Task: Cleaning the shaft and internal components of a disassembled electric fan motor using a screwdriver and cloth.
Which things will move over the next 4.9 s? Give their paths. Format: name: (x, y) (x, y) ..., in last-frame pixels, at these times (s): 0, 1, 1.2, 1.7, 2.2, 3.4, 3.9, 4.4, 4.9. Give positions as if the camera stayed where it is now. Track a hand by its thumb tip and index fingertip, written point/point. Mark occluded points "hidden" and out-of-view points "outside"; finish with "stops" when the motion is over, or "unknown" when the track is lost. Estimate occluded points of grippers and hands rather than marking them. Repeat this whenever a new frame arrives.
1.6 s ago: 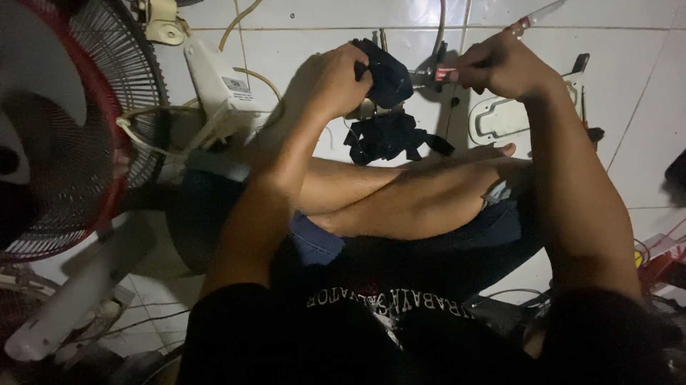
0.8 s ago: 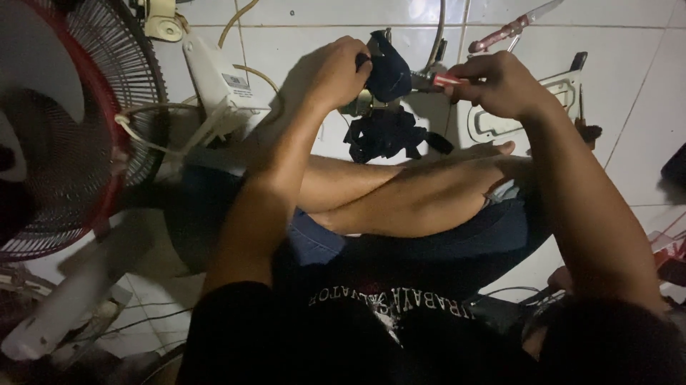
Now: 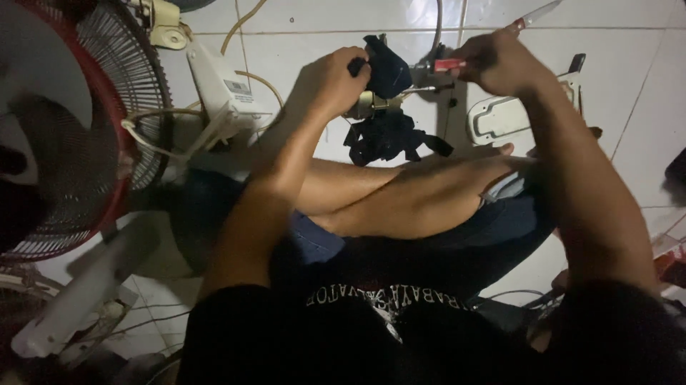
red-handled screwdriver: (442, 65) (509, 66) (497, 84) (498, 89) (469, 93) (432, 72) (427, 64) (428, 67) (421, 68)
small dark navy cloth: (386, 68) (253, 44) (280, 81) stops
long ragged black cloth: (386, 137) (386, 137) (386, 137) (413, 158) (369, 70) (375, 58) (371, 57) (374, 58) (377, 59)
metal fan motor with shaft: (373, 103) (373, 103) (373, 103) (373, 103) (394, 97) (393, 79) stops
left hand: (364, 74)/(367, 60) (295, 74)/(300, 68) (383, 152)/(387, 145) (400, 163)/(404, 144) (377, 63)/(368, 50) (376, 60)/(376, 60) (375, 59)/(370, 48) (379, 64)/(380, 53) (377, 66)/(379, 51)
right hand: (457, 75)/(455, 64) (517, 84)/(524, 72) (504, 102)/(512, 89) (505, 109)/(508, 96) (480, 106)/(485, 100) (398, 96)/(414, 90) (395, 97)/(410, 72) (397, 101)/(411, 73) (386, 105)/(411, 74)

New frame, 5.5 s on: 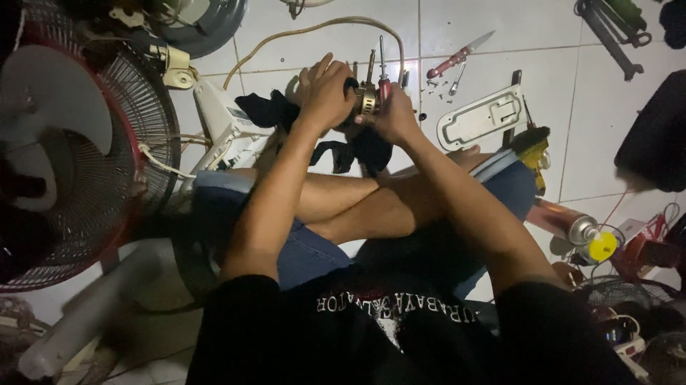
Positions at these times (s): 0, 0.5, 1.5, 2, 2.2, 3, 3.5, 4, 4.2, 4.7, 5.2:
red-handled screwdriver: (384, 87) (382, 85) (413, 96) (414, 96) (415, 98) (414, 99) (414, 99) (419, 95) stops
right hand: (358, 124)/(379, 93) (363, 126)/(375, 96) (419, 102)/(425, 97) (416, 102)/(423, 95) (417, 103)/(424, 94) (415, 102)/(421, 101) (421, 94)/(433, 109) (440, 71)/(432, 97) (433, 86)/(431, 100) (422, 93)/(423, 99) (423, 107)/(425, 97)

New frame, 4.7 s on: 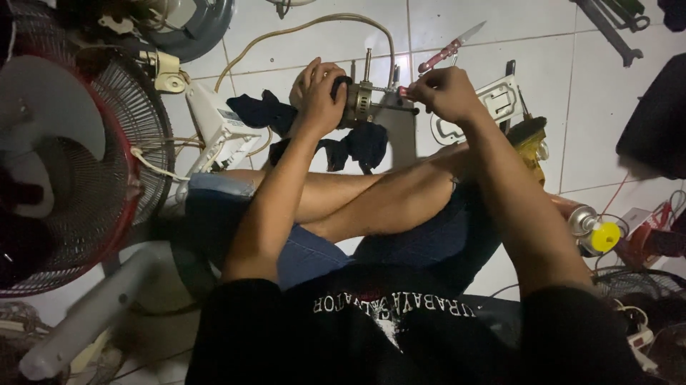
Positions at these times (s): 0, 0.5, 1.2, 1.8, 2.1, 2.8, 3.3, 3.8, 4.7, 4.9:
red-handled screwdriver: (403, 92) (407, 91) (404, 94) (400, 100) (400, 102) (430, 92) (426, 95) (425, 86) (420, 77) (418, 72)
right hand: (410, 88)/(412, 94) (412, 102)/(413, 93) (414, 106)/(416, 92) (408, 104)/(392, 92) (407, 108)/(392, 95) (439, 82)/(425, 105) (440, 97)/(408, 105) (432, 71)/(423, 69) (417, 63)/(405, 55) (418, 57)/(412, 48)

